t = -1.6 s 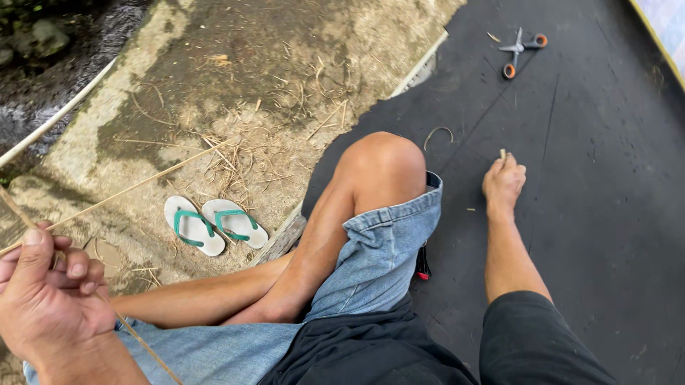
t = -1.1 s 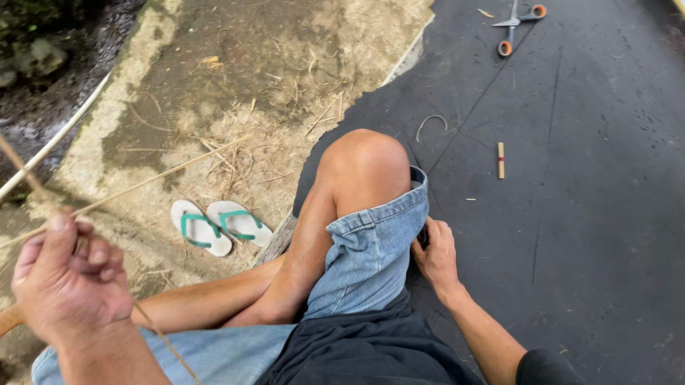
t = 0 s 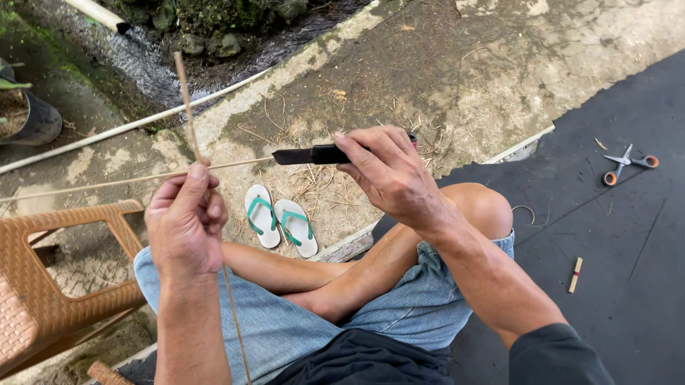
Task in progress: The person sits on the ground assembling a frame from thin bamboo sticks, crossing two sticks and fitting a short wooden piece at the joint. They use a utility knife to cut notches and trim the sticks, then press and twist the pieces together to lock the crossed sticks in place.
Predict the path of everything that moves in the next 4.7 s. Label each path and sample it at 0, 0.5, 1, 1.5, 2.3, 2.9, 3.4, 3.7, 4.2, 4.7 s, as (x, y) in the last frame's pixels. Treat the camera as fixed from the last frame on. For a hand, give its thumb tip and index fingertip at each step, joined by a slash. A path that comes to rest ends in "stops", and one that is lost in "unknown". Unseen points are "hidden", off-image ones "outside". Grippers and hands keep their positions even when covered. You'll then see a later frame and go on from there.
crossed thin bamboo sticks: (201, 169) (230, 166) (230, 165) (238, 168) (247, 168) stops
black utility knife with red end: (340, 154) (316, 184) (313, 177) (324, 173) (338, 168) stops
left hand: (195, 168)/(203, 170) (224, 166)/(230, 166) (224, 165)/(231, 165) (233, 168)/(240, 166) (243, 169)/(251, 166) (247, 171)/(254, 165) (244, 174)/(251, 165) (235, 170)/(252, 166) (235, 170)/(253, 166) (241, 171)/(253, 167)
right hand: (340, 171)/(336, 136) (334, 188)/(316, 165) (336, 182)/(322, 155) (336, 178)/(322, 154) (328, 180)/(319, 154) stops

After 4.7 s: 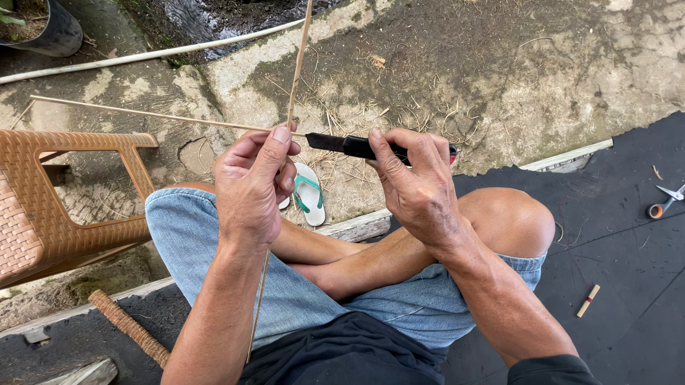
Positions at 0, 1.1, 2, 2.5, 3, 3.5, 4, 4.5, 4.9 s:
crossed thin bamboo sticks: (289, 133) (290, 132) (292, 132) (291, 131) (317, 138) (339, 147) (337, 149) (336, 156) (334, 157)
black utility knife with red end: (379, 149) (381, 149) (381, 150) (377, 149) (332, 83) (257, 89) (244, 108) (243, 123) (243, 124)
left hand: (279, 133)/(291, 131) (289, 137)/(294, 128) (300, 134)/(297, 128) (292, 134)/(295, 127) (320, 136)/(326, 140) (346, 151)/(350, 160) (340, 154)/(347, 158) (345, 158)/(352, 162) (345, 158)/(352, 164)
right hand: (372, 164)/(369, 132) (372, 164)/(369, 133) (372, 165)/(369, 134) (374, 163)/(375, 131) (339, 118)/(332, 69) (247, 99)/(235, 60) (247, 127)/(236, 91) (248, 146)/(238, 107) (247, 145)/(237, 108)

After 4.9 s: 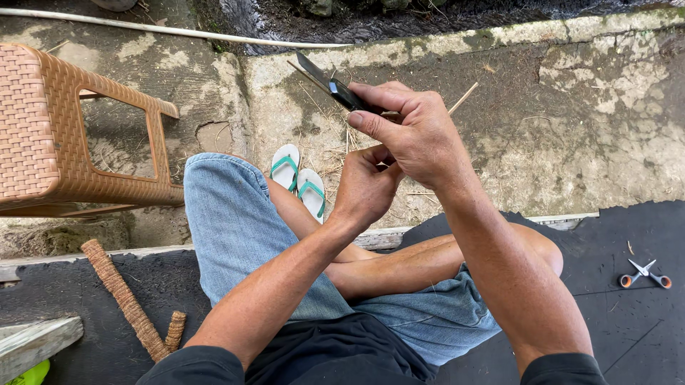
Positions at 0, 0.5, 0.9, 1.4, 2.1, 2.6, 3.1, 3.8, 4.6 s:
crossed thin bamboo sticks: (398, 156) (381, 138) (351, 117) (345, 113) (342, 114) (352, 119) (358, 123) (360, 121) (330, 111)
black utility knife with red end: (352, 101) (437, 71) (468, 109) (464, 135) (478, 112) (444, 128) (418, 143) (432, 130) (480, 101)
left hand: (409, 159)/(412, 166) (386, 137)/(385, 147) (350, 116)/(353, 124) (346, 111)/(347, 116) (341, 113)/(339, 121) (351, 119)/(349, 129) (359, 123)/(360, 125) (361, 119)/(360, 124) (329, 109)/(322, 118)
right hand: (352, 119)/(349, 87) (428, 81)/(429, 51) (451, 120)/(451, 103) (435, 149)/(448, 121) (478, 125)/(468, 99) (440, 141)/(435, 112) (415, 157)/(413, 126) (433, 145)/(430, 119) (470, 112)/(477, 96)

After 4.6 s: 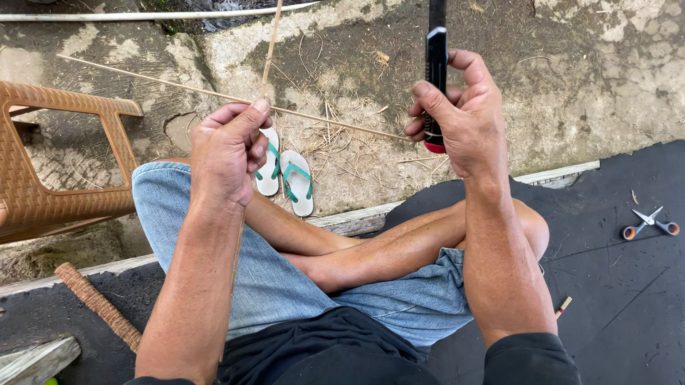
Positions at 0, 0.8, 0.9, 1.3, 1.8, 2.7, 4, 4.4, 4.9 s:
crossed thin bamboo sticks: (262, 105) (247, 96) (251, 97) (254, 97) (254, 100) (252, 103) (253, 105) (256, 107) (259, 107)
black utility knife with red end: (436, 70) (391, 57) (376, 73) (362, 87) (350, 108) (352, 115) stops
left hand: (260, 103)/(256, 115) (245, 94)/(242, 106) (248, 95)/(245, 106) (253, 95)/(248, 107) (253, 98)/(249, 109) (250, 101)/(249, 113) (249, 102)/(253, 112) (254, 105)/(261, 109) (255, 105)/(262, 108)
right hand: (423, 86)/(433, 62) (422, 92)/(424, 66) (412, 96)/(414, 73) (400, 100)/(393, 87) (387, 114)/(379, 101) (388, 120)/(379, 107) stops

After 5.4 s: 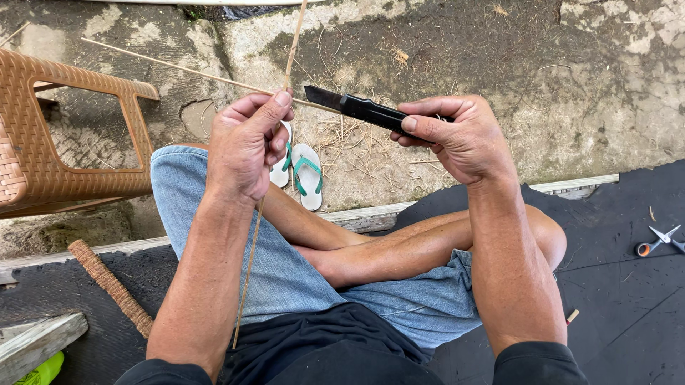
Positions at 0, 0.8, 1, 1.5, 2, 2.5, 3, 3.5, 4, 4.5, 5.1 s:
crossed thin bamboo sticks: (285, 97) (278, 114) (277, 119) (278, 125) (279, 124) (278, 121) (291, 110) (390, 149) (398, 144) stops
black utility knife with red end: (374, 113) (381, 126) (382, 131) (385, 136) (385, 134) (383, 132) (457, 38) (435, 59) (397, 53) (380, 58) (362, 67)
left hand: (281, 96)/(287, 99) (274, 116)/(281, 113) (275, 122)/(280, 118) (277, 128)/(282, 128) (279, 127)/(282, 122) (276, 120)/(281, 119) (289, 108)/(295, 121) (395, 147)/(391, 159) (402, 140)/(402, 146) (399, 139)/(396, 150) (398, 140)/(397, 150)
right hand: (411, 120)/(404, 106) (418, 134)/(413, 117) (422, 139)/(419, 123) (424, 145)/(421, 126) (425, 144)/(421, 125) (424, 141)/(419, 122) (482, 88)/(491, 65) (422, 113)/(435, 71) (396, 99)/(396, 58) (388, 100)/(383, 63) (383, 103)/(375, 72)

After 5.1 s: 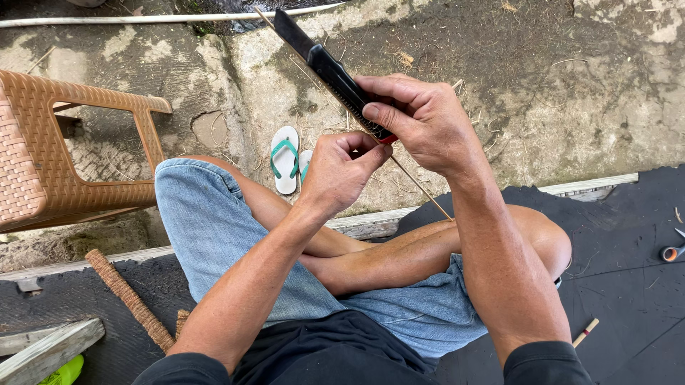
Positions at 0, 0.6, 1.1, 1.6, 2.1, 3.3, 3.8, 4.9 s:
crossed thin bamboo sticks: (385, 150) (386, 150) (361, 140) (279, 113) (363, 99) (385, 112) (330, 111) (323, 135)
black utility knife with red end: (336, 79) (338, 79) (397, 47) (638, 215) (508, 316) outside hidden hidden
short wooden piece with red band: (585, 333) (585, 333) (585, 333) (585, 333) (585, 333) (415, 193) (356, 43) outside
left hand: (387, 147)/(387, 157) (388, 146)/(385, 159) (367, 138)/(367, 148) (277, 112)/(277, 119) (361, 95)/(359, 109) (383, 106)/(383, 122) (326, 107)/(332, 120) (323, 132)/(318, 149)
right hand: (367, 112)/(357, 82) (368, 110)/(358, 81) (407, 85)/(409, 44) (623, 230)/(644, 217) (519, 317)/(529, 312) (452, 226)/(451, 204) (363, 64)/(362, 42) (429, 8)/(433, 11)

